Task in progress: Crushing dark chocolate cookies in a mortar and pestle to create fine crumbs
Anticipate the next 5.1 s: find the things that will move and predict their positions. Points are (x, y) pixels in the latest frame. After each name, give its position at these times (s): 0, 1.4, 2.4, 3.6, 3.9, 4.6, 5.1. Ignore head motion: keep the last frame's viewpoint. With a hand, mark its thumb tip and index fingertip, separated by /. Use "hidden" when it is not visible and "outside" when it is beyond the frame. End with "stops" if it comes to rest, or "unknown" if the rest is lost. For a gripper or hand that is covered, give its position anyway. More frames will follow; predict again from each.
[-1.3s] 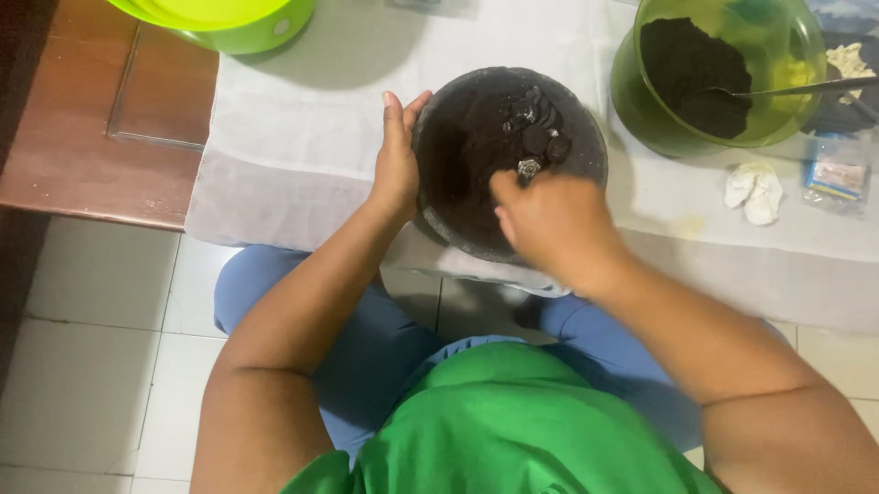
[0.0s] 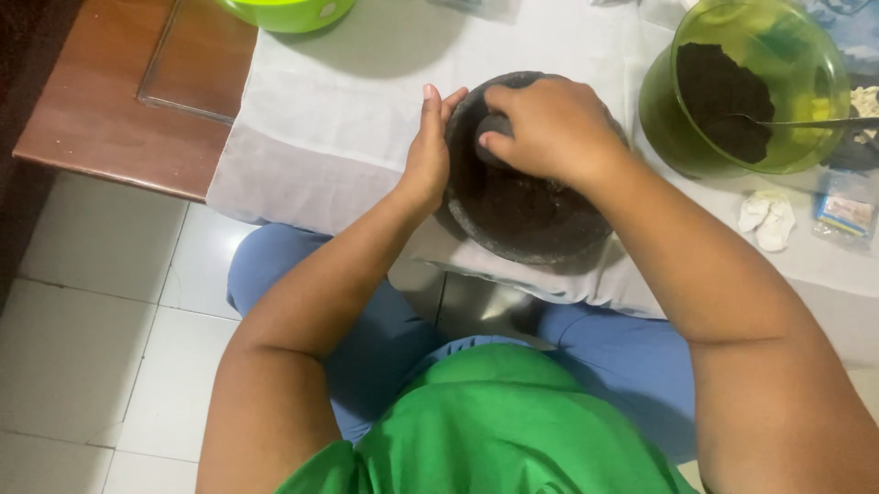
dark stone pestle: (497, 139) (545, 203) (596, 172) (562, 187) (535, 181) (507, 147) (486, 169)
right hand: (494, 138)/(503, 117) (545, 211)/(554, 179) (596, 169)/(602, 150) (562, 183)/(575, 168) (536, 184)/(544, 159) (508, 146)/(518, 127) (486, 169)/(499, 151)

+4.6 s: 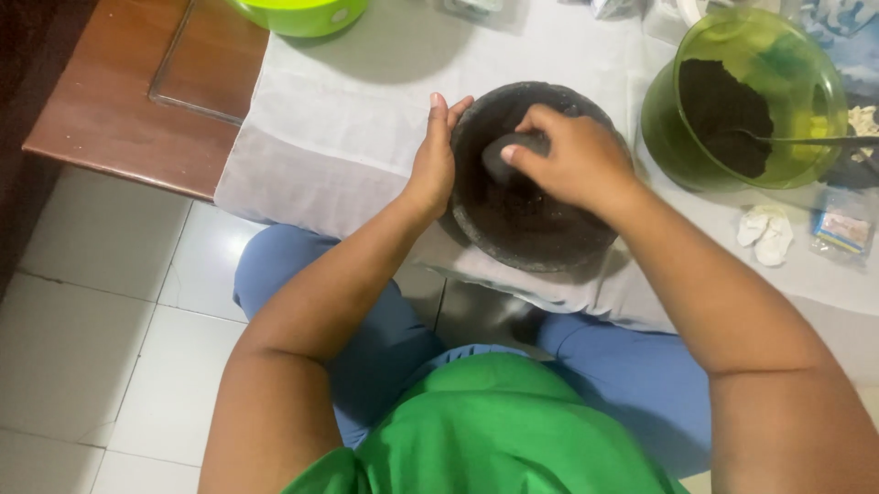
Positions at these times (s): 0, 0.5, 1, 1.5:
dark stone pestle: (512, 155) (492, 175) (513, 199) (543, 185)
right hand: (513, 153)/(523, 135) (492, 176)/(505, 158) (519, 211)/(534, 179) (547, 184)/(558, 168)

